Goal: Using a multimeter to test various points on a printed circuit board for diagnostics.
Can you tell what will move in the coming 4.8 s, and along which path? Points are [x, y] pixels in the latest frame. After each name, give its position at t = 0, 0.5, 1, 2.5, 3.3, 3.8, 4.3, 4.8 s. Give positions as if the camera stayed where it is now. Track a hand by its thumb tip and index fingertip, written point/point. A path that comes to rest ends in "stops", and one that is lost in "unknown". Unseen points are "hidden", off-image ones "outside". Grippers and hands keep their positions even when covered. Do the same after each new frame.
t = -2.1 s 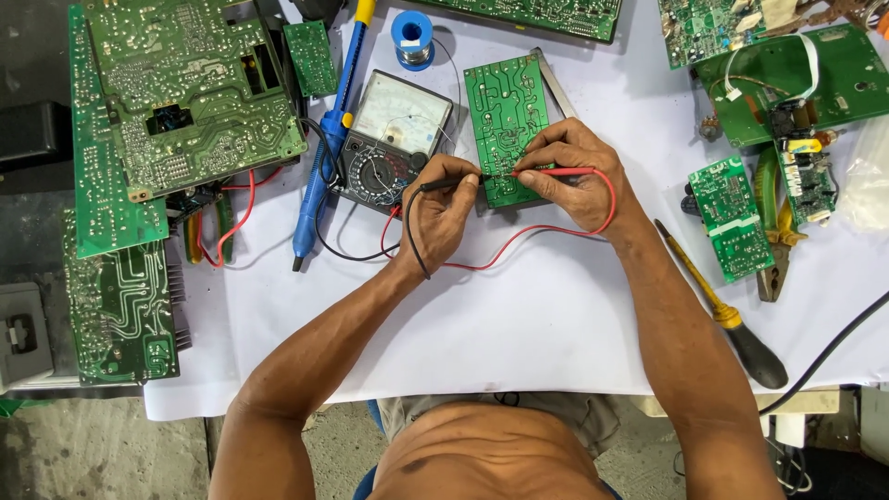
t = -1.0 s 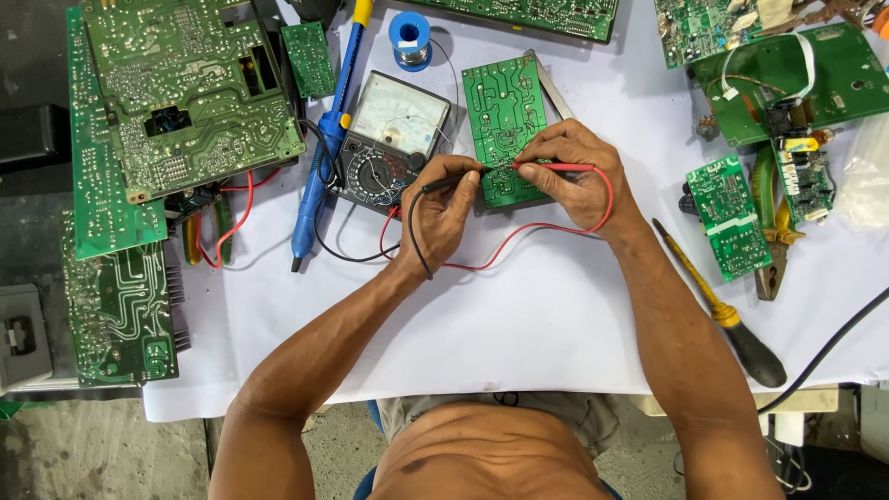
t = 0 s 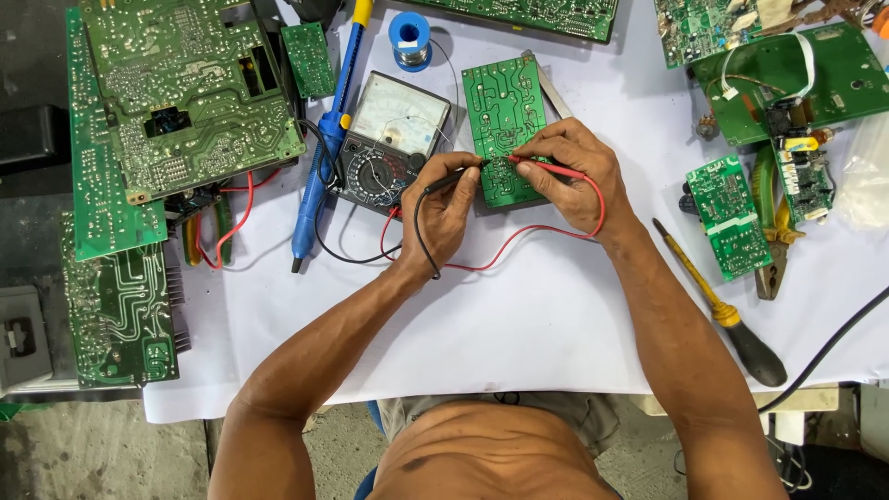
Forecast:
left hand: [471, 170]/[475, 160] [478, 168]/[482, 157] [479, 167]/[483, 155] [482, 168]/[488, 155] [484, 167]/[490, 157] [485, 169]/[491, 156] [488, 169]/[494, 156] [479, 166]/[485, 155]

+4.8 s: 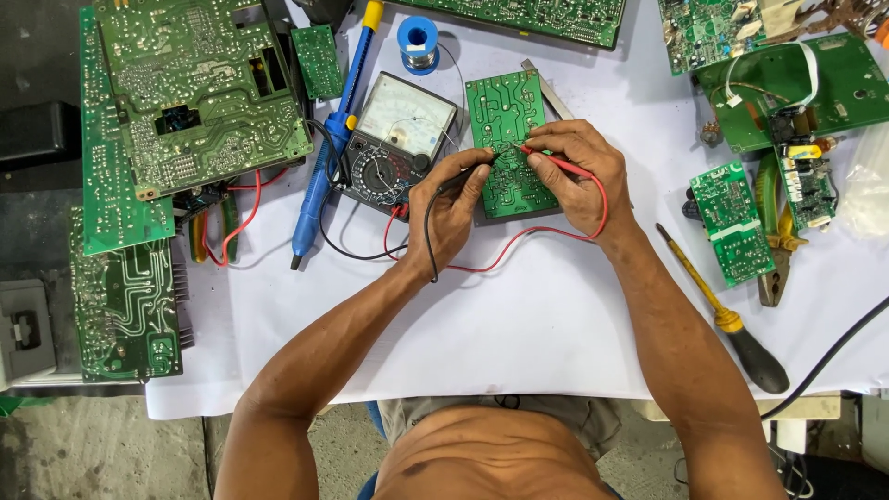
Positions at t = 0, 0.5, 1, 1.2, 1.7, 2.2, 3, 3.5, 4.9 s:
right hand: [532, 155]/[528, 142] [531, 151]/[529, 140] [539, 147]/[536, 142] [538, 147]/[535, 143] [540, 151]/[538, 150] stops

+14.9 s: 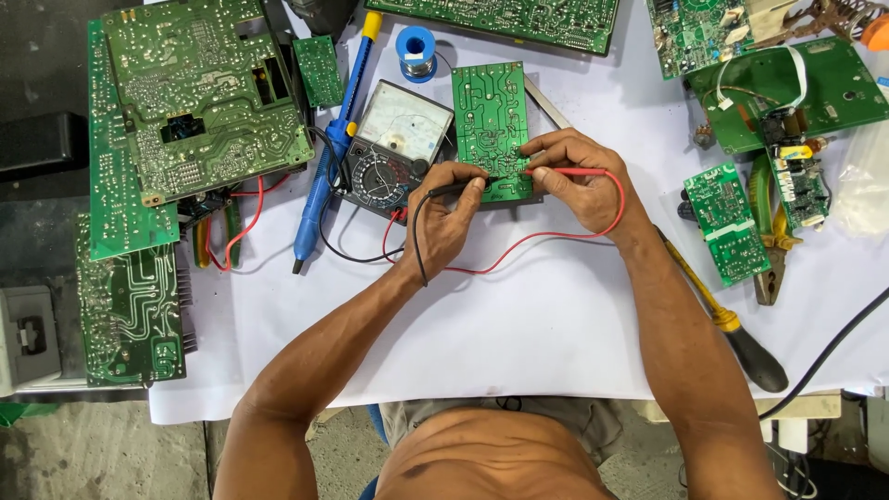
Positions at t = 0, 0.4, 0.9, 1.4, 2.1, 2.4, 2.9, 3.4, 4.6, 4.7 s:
right hand: [535, 171]/[533, 169] [535, 170]/[532, 170] [533, 164]/[532, 165] [525, 176]/[523, 162] [521, 178]/[521, 166] [516, 172]/[513, 156] stops

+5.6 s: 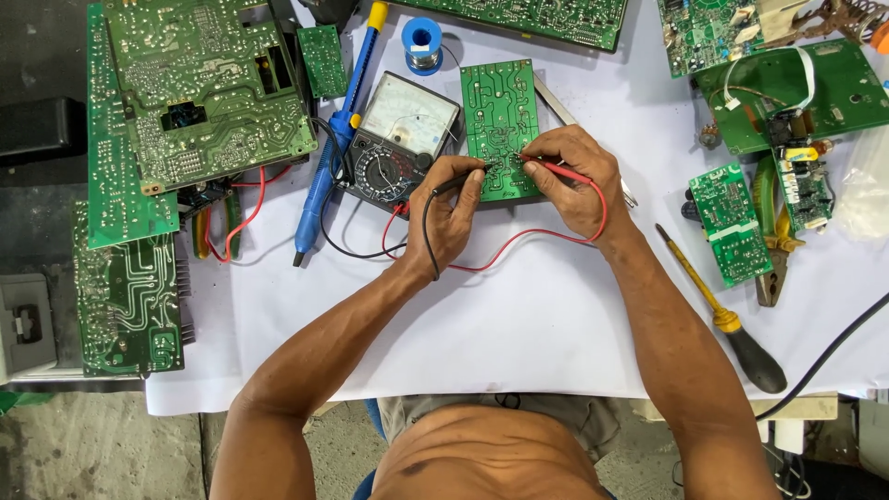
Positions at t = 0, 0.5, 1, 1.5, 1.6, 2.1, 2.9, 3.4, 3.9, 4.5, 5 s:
black multimeter probe: [454, 182] [449, 179] [448, 181] [516, 243] [516, 243] [516, 243] [516, 243] [516, 243] [518, 246] [449, 207] [449, 205]
large olive-green circuit board with cutouts: [210, 89] [210, 89] [210, 89] [210, 89] [210, 89] [210, 89] [116, 94] [120, 112] stops
left hand: [478, 173]/[482, 164] [472, 171]/[475, 165] [473, 173]/[479, 165] [492, 224]/[523, 196] [486, 227]/[519, 193] [277, 164]/[307, 176] [196, 172]/[210, 179] [249, 165]/[246, 156] [500, 229]/[534, 216] [478, 188]/[483, 167] [476, 194]/[481, 178]

